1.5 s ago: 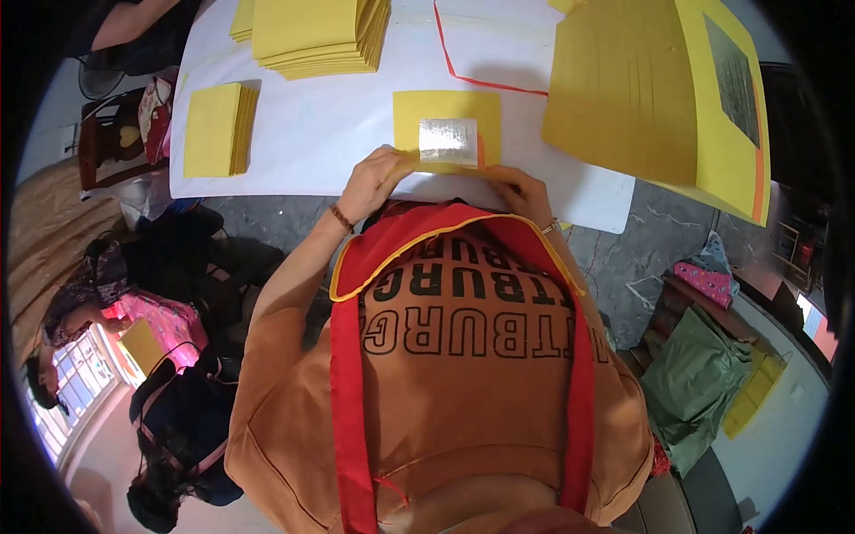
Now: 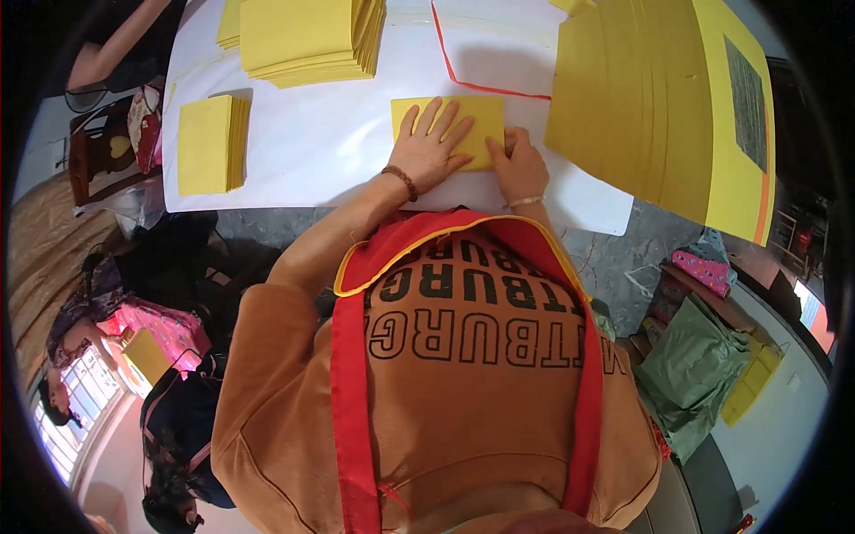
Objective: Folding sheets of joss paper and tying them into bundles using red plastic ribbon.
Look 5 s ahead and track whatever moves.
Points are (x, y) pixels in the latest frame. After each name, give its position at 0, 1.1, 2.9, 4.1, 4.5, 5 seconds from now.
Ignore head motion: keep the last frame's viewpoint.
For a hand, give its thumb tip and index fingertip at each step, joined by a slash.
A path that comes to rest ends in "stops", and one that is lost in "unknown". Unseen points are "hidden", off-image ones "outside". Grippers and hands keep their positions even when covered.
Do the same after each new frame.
yellow joss paper with silver foil: (449, 132) (451, 121) outside outside stops
yellow joss paper with silver foil: (739, 115) (739, 115) (739, 115) (739, 115) (739, 115) (756, 144)
left hand: (466, 157)/(471, 120) (444, 147)/(451, 134) outside outside outside (719, 211)/(734, 174)
right hand: (489, 147)/(504, 146) (530, 135)/(530, 116) outside (531, 209)/(531, 185) (733, 290)/(735, 271) (778, 246)/(755, 193)

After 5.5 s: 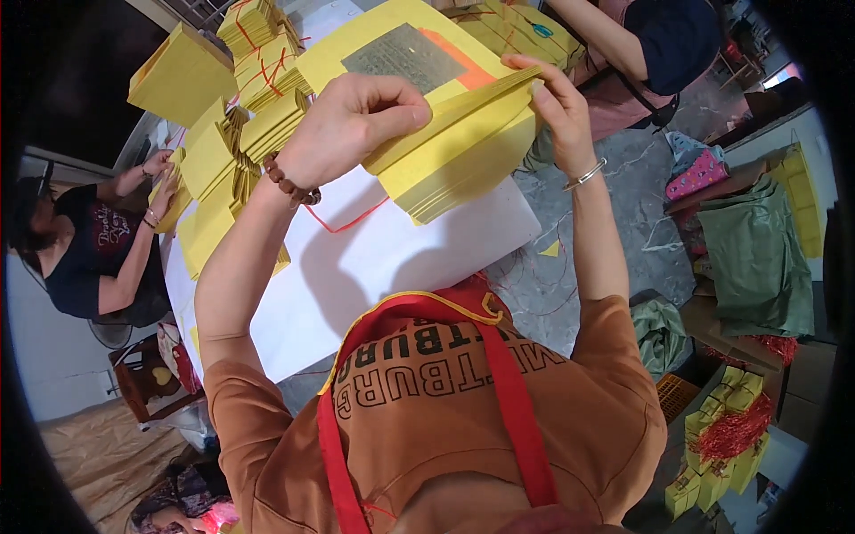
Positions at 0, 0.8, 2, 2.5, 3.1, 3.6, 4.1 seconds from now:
yellow joss paper with silver foil: (418, 77) (421, 74) (350, 276) (353, 275) (355, 277) (349, 276) (348, 264)
left hand: (421, 112)/(418, 126) (420, 104)/(420, 122) (347, 320)/(350, 303) (343, 306)/(350, 310) (345, 300)/(343, 294) (333, 287)/(308, 275) (384, 279)/(365, 250)
right hand: (537, 85)/(512, 63) (520, 78)/(508, 65) (414, 278)/(394, 269) (390, 274)/(389, 261) (383, 262)/(384, 242) (386, 260)/(385, 244) (370, 270)/(361, 252)

